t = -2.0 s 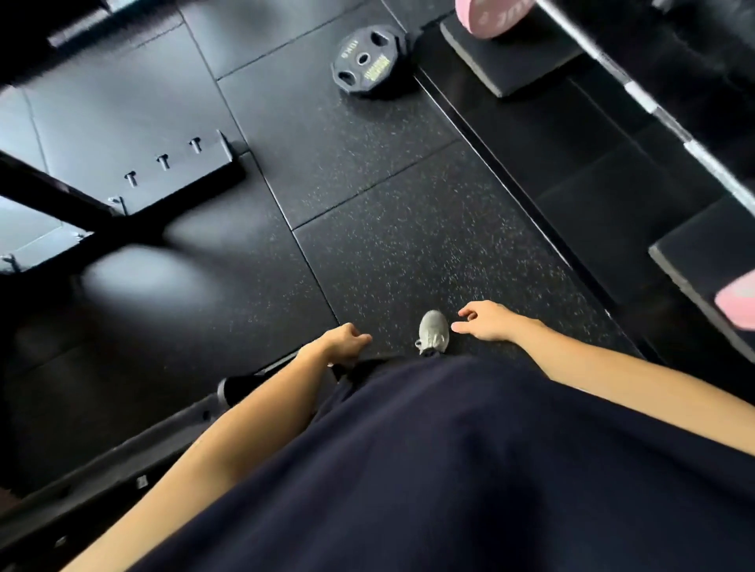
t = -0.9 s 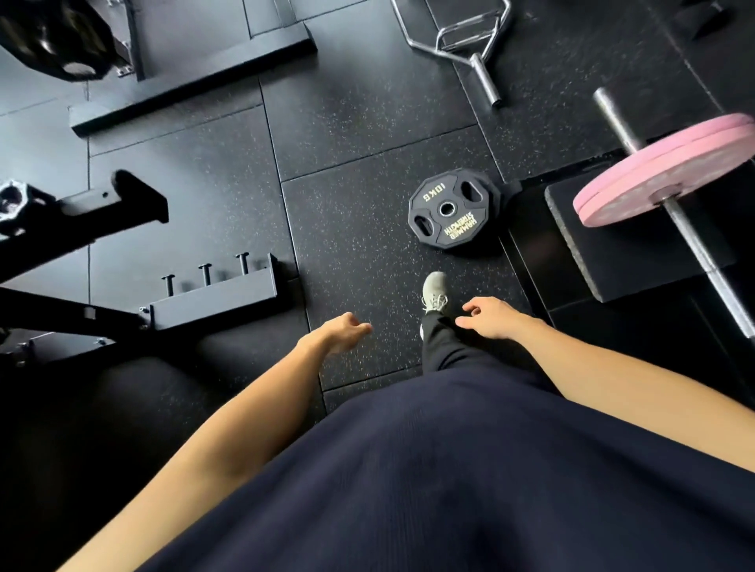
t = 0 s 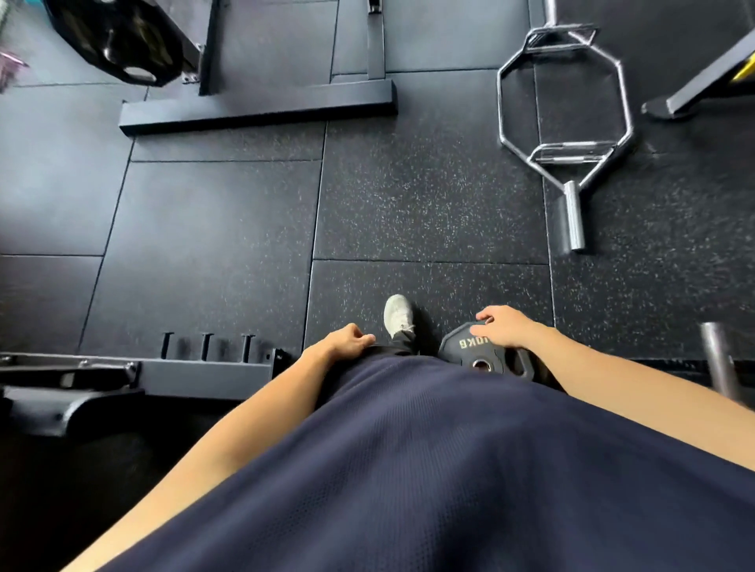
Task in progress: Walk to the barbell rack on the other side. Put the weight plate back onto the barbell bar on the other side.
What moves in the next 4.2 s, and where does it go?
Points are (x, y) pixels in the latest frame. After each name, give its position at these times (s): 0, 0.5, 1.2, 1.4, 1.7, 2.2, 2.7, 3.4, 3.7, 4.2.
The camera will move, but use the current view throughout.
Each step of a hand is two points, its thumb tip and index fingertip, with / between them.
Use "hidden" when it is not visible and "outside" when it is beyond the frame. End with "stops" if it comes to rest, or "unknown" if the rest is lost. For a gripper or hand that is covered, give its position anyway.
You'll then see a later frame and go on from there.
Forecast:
left hand: (371, 329)/(360, 342) (319, 168)/(307, 191) (223, 96)/(226, 115) (176, 90)/(185, 114) (103, 68)/(117, 95) (4, 50)/(9, 59) outside outside outside outside
right hand: (467, 321)/(474, 311) (395, 138)/(399, 139) (243, 30)/(245, 38) (182, 19)/(185, 28) (118, 4)/(123, 13) outside/(23, 4) outside outside outside outside

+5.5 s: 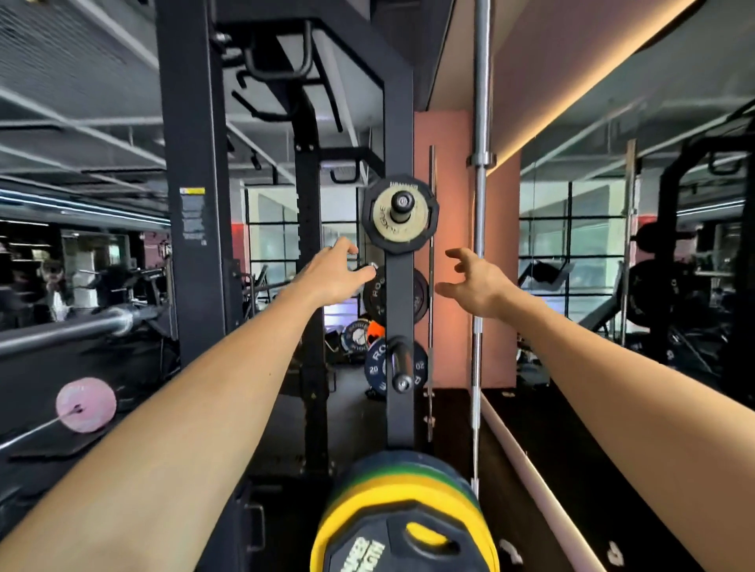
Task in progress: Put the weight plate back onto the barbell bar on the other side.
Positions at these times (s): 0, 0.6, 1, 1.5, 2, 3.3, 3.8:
small cream Rogue weight plate: (400, 213) (400, 213) (400, 213) (401, 216) (401, 209) outside outside
left hand: (374, 267)/(357, 252) (374, 208)/(357, 198) (370, 211)/(362, 208) (378, 208)/(368, 220) (377, 203)/(376, 209) outside outside
right hand: (436, 283)/(449, 250) (459, 223)/(472, 201) (441, 222)/(449, 215) (419, 215)/(427, 226) (420, 211)/(428, 215) outside/(22, 238) outside

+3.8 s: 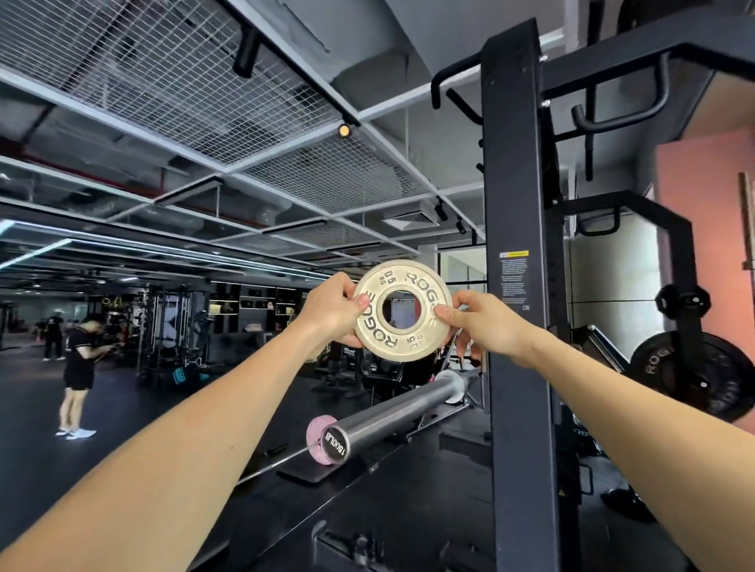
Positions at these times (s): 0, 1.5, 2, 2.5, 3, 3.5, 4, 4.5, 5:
small cream Rogue weight plate: (402, 310) (310, 398) (329, 445) (342, 440) (385, 417) (427, 397) (447, 386) stops
left hand: (363, 294)/(357, 302) (298, 378)/(292, 384) (313, 422)/(308, 424) (327, 425)/(322, 417) (368, 408)/(366, 401) (408, 391)/(411, 384) (430, 384)/(434, 376) (422, 384)/(417, 383) (314, 392)/(313, 382)
right hand: (438, 307)/(446, 317) (345, 398)/(365, 413) (361, 446)/(380, 459) (374, 446)/(392, 458) (414, 423)/(425, 434) (450, 401)/(456, 410) (467, 391)/(472, 398) (455, 415)/(458, 422) (341, 410)/(362, 404)

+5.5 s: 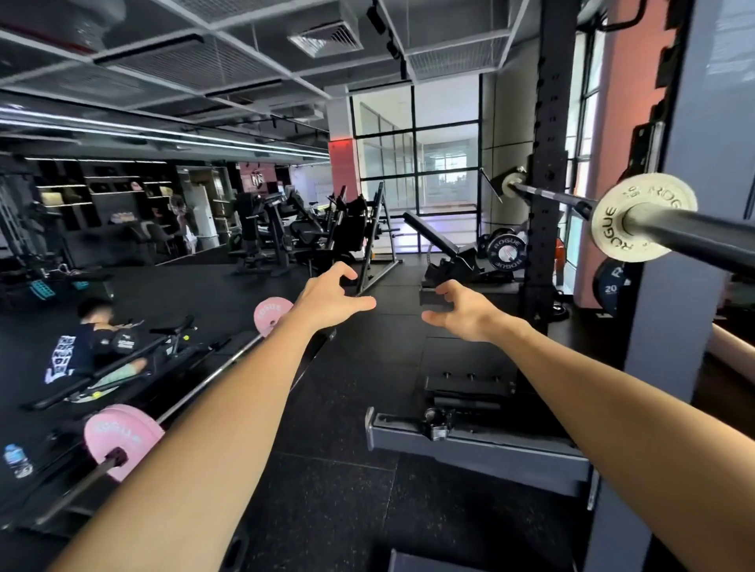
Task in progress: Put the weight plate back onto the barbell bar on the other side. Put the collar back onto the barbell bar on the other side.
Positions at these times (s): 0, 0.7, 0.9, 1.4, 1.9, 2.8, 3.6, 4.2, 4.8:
black barbell collar: (438, 422) (438, 422) (435, 420) (432, 420) (423, 397) (478, 325) (628, 375) outside outside
left hand: (375, 300)/(360, 279) (417, 380)/(409, 369) (426, 416)/(420, 405) (429, 422)/(426, 420) (409, 389)/(410, 393) (473, 298)/(474, 332) (635, 339)/(661, 406) outside outside
right hand: (422, 315)/(438, 292) (445, 387)/(448, 375) (447, 415)/(447, 406) (438, 418)/(439, 410) (439, 381)/(434, 375) (531, 304)/(515, 319) outside/(701, 363) outside outside

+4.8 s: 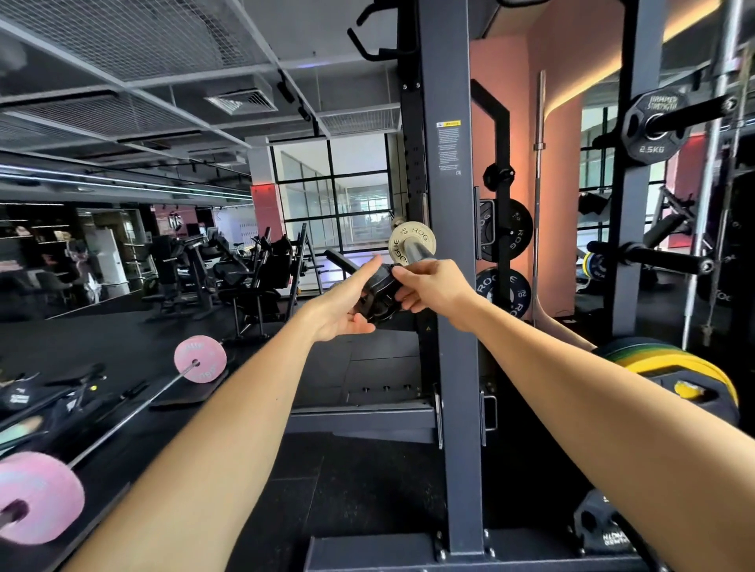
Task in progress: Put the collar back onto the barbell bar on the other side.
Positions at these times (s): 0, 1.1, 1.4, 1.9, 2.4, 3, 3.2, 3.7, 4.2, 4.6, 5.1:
black barbell collar: (380, 295) (429, 277) (430, 272) (424, 255) (416, 249) (413, 246) stops
left hand: (383, 259)/(390, 291) (424, 240)/(432, 273) (429, 235)/(431, 272) (426, 235)/(431, 260) (411, 231)/(408, 246) (404, 233)/(406, 248) (403, 234)/(407, 248) (405, 235)/(407, 247) (409, 225)/(414, 247) (413, 223)/(415, 240) (409, 226)/(408, 242)
right hand: (396, 270)/(395, 279) (454, 258)/(451, 261) (450, 253)/(445, 259) (436, 250)/(443, 259) (431, 244)/(440, 249) (426, 239)/(429, 248) (426, 238)/(429, 248) (421, 225)/(417, 225) (427, 239)/(410, 225) (423, 240)/(426, 248) (423, 240)/(424, 249)

